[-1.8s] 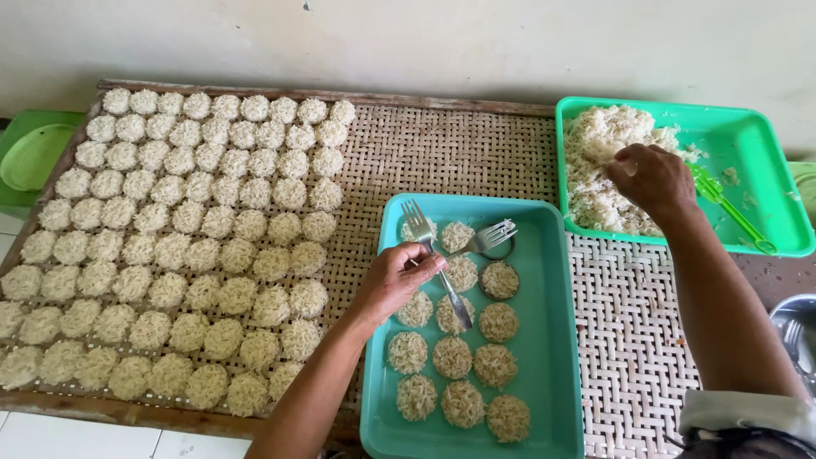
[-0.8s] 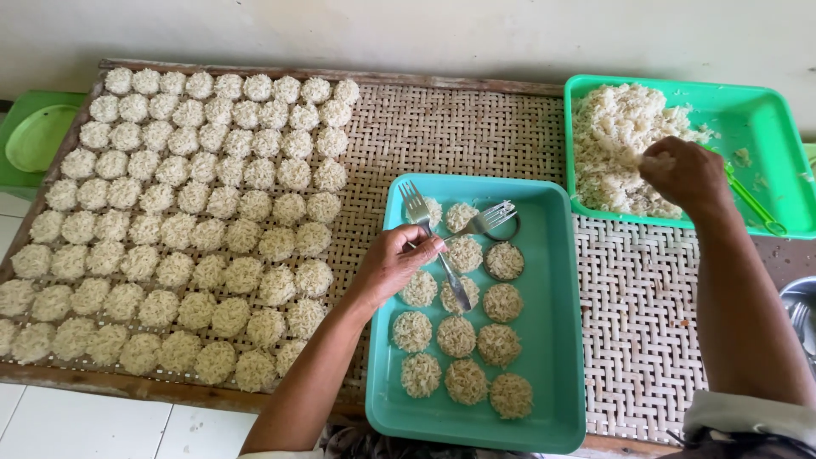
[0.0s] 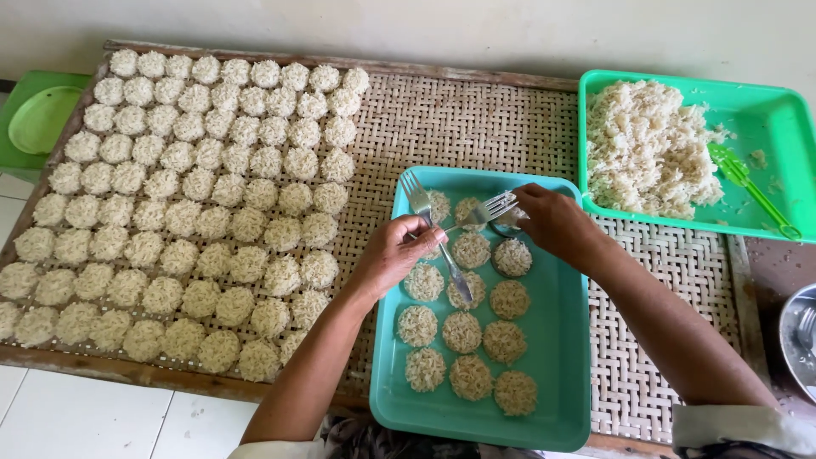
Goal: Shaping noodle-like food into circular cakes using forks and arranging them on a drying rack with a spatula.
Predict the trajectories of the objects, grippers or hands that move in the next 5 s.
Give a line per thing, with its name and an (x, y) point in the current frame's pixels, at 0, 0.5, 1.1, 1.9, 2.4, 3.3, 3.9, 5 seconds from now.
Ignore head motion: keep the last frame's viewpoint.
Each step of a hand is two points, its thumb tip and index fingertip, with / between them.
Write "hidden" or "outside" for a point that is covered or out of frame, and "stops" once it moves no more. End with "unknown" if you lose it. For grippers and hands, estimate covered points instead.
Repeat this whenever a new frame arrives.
metal fork: (437, 237) (438, 238) (436, 239) (427, 232) (487, 210) (584, 235) (558, 233) (562, 242)
metal fork: (459, 226) (460, 226) (458, 228) (446, 215) (507, 194) (476, 230) (464, 222) (475, 228)
left hand: (442, 235)/(436, 247) (443, 241)/(438, 247) (442, 243)/(438, 250) (430, 227)/(423, 241) (491, 211)/(489, 212) (467, 234)/(468, 230) (457, 227)/(459, 223) (466, 233)/(466, 231)
right hand: (519, 223)/(510, 204) (597, 178)/(590, 175) (587, 195)/(582, 193) (487, 213)/(500, 207) (545, 235)/(533, 228) (610, 237)/(602, 236) (583, 239)/(572, 239) (582, 249)/(573, 248)

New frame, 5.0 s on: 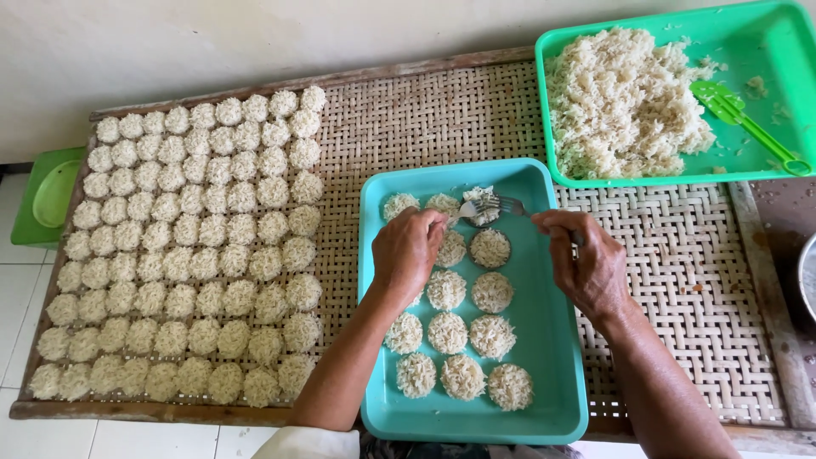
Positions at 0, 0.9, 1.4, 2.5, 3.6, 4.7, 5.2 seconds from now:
metal fork: (534, 219) (527, 209) (543, 206) (536, 216) (518, 208) (521, 207) (525, 207)
metal fork: (449, 219) (441, 215) (444, 216) (441, 217) (431, 217) (433, 217) (438, 217)
right hand: (558, 223)/(546, 224) (550, 216)/(540, 217) (573, 213)/(558, 217) (565, 219)/(550, 219) (541, 220)/(531, 221) (549, 211)/(538, 216) (549, 213)/(537, 217)

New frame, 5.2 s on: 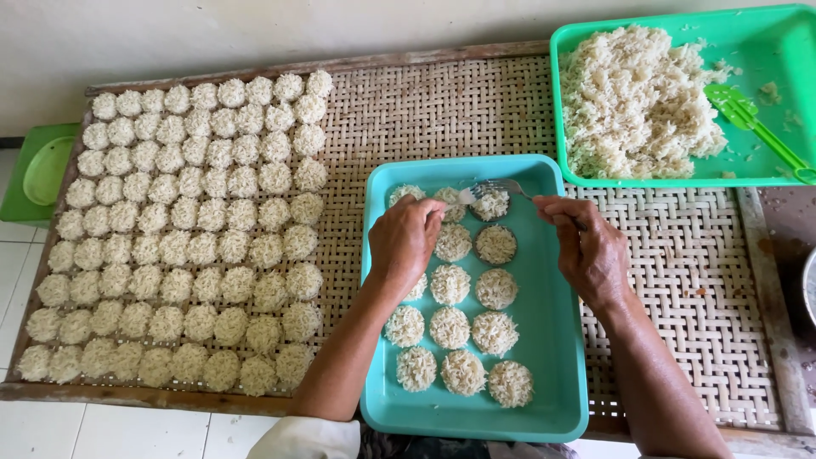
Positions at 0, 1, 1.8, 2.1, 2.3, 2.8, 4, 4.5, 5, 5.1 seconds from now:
metal fork: (535, 201) (568, 207) (552, 211) (548, 214) (545, 214) (572, 206) (544, 221) (530, 221) (528, 213) (518, 216)
metal fork: (445, 209) (459, 218) (447, 224) (430, 228) (432, 231) (440, 231) (461, 223) (421, 218) (433, 224) (434, 225)
left hand: (435, 214)/(440, 210) (451, 223)/(453, 215) (433, 229)/(439, 222) (419, 229)/(423, 222) (421, 234)/(424, 229) (438, 236)/(436, 231) (453, 229)/(458, 224) (408, 221)/(414, 214) (427, 229)/(429, 223) (427, 230)/(430, 224)
right hand: (560, 209)/(548, 213) (592, 211)/(602, 213) (586, 209)/(583, 213) (582, 209)/(578, 211) (576, 206)/(571, 209) (603, 202)/(605, 201) (554, 228)/(551, 226) (557, 220)/(549, 222) (552, 215)/(549, 217) (537, 220)/(537, 219)

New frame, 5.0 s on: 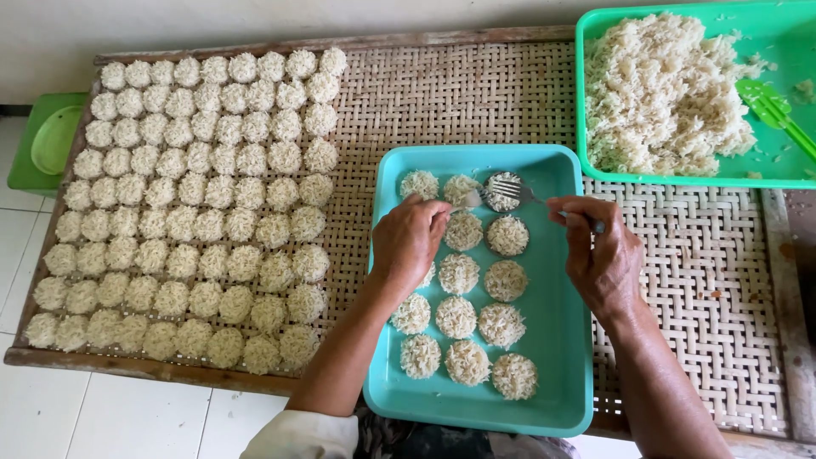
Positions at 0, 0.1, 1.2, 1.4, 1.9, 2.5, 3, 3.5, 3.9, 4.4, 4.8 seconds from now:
metal fork: (548, 205) (538, 208) (536, 211) (539, 208) (569, 207) (565, 202) (566, 202) (566, 195) (543, 195) (528, 189) (508, 196)
metal fork: (447, 212) (449, 213) (448, 214) (447, 211) (447, 203) (449, 211) (453, 213) (439, 205) (423, 207) (416, 210) (425, 211)
left hand: (441, 216)/(443, 210) (441, 218)/(444, 212) (442, 218)/(448, 213) (440, 217)/(443, 210) (441, 209)/(443, 201) (442, 215)/(444, 211) (445, 218)/(447, 212) (432, 213)/(433, 206) (410, 211)/(415, 204) (406, 219)/(408, 210) (414, 217)/(418, 210)
right hand: (573, 208)/(570, 210) (558, 213)/(557, 212) (561, 220)/(554, 220) (563, 213)/(556, 215) (604, 206)/(593, 211) (597, 203)/(590, 208) (600, 196)/(592, 199) (595, 190)/(601, 189) (568, 189)/(566, 194) (552, 186)/(547, 189) (523, 195)/(523, 197)

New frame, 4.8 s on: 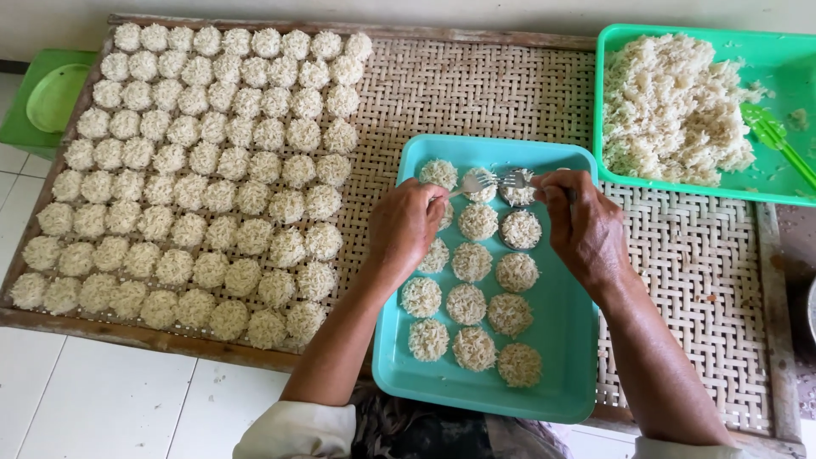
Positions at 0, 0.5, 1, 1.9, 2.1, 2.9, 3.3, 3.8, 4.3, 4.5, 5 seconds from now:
metal fork: (535, 185) (535, 188) (595, 193) (591, 191) (593, 195) (590, 174) (572, 169) (579, 173) (566, 183) (555, 180) (559, 178)
metal fork: (447, 196) (456, 193) (470, 200) (457, 195) (462, 199) (461, 193) (452, 191) stops
left hand: (437, 201)/(440, 196) (449, 198)/(451, 194) (464, 204)/(463, 202) (450, 200)/(450, 193) (457, 204)/(457, 200) (456, 201)/(454, 196) (442, 194)/(447, 189) (439, 193)/(439, 190) stops
right hand: (550, 185)/(549, 187) (547, 187)/(543, 189) (634, 183)/(633, 184) (629, 179)/(627, 180) (639, 180)/(641, 185) (635, 164)/(629, 164) (609, 154)/(597, 159) (621, 152)/(616, 157) (593, 174)/(597, 170) (577, 172)/(571, 177) (586, 170)/(580, 173)

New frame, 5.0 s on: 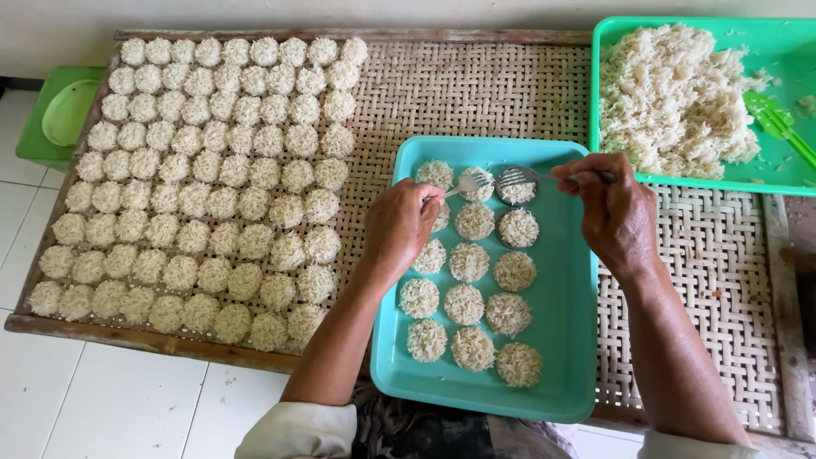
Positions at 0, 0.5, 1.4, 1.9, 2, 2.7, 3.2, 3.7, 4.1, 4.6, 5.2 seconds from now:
metal fork: (556, 176) (586, 192) (577, 176) (596, 184) (600, 188) (490, 186) (424, 209) stops
metal fork: (445, 195) (464, 203) (470, 201) (481, 197) (484, 198) (515, 161) (447, 185) stops
clump of noodle-like food: hidden hidden hidden hidden hidden hidden hidden (707, 131) (747, 111) (693, 119) (524, 183)
left hand: (433, 198)/(437, 194) (461, 207)/(461, 203) (463, 208)/(467, 206) (473, 204)/(478, 202) (478, 206)/(480, 203) (499, 166)/(495, 188) (428, 207)/(439, 198) (435, 206)/(447, 199) (440, 208)/(449, 200) (438, 201)/(449, 193) (436, 202)/(444, 199)
right hand: (582, 168)/(576, 171) (632, 172)/(633, 175) (615, 163)/(605, 166) (644, 172)/(626, 174) (641, 179)/(630, 180) (676, 117)/(668, 116) (653, 101)/(676, 105) (698, 143)/(704, 123) (741, 108)/(747, 102) (727, 114)/(701, 102) (533, 185)/(522, 181)

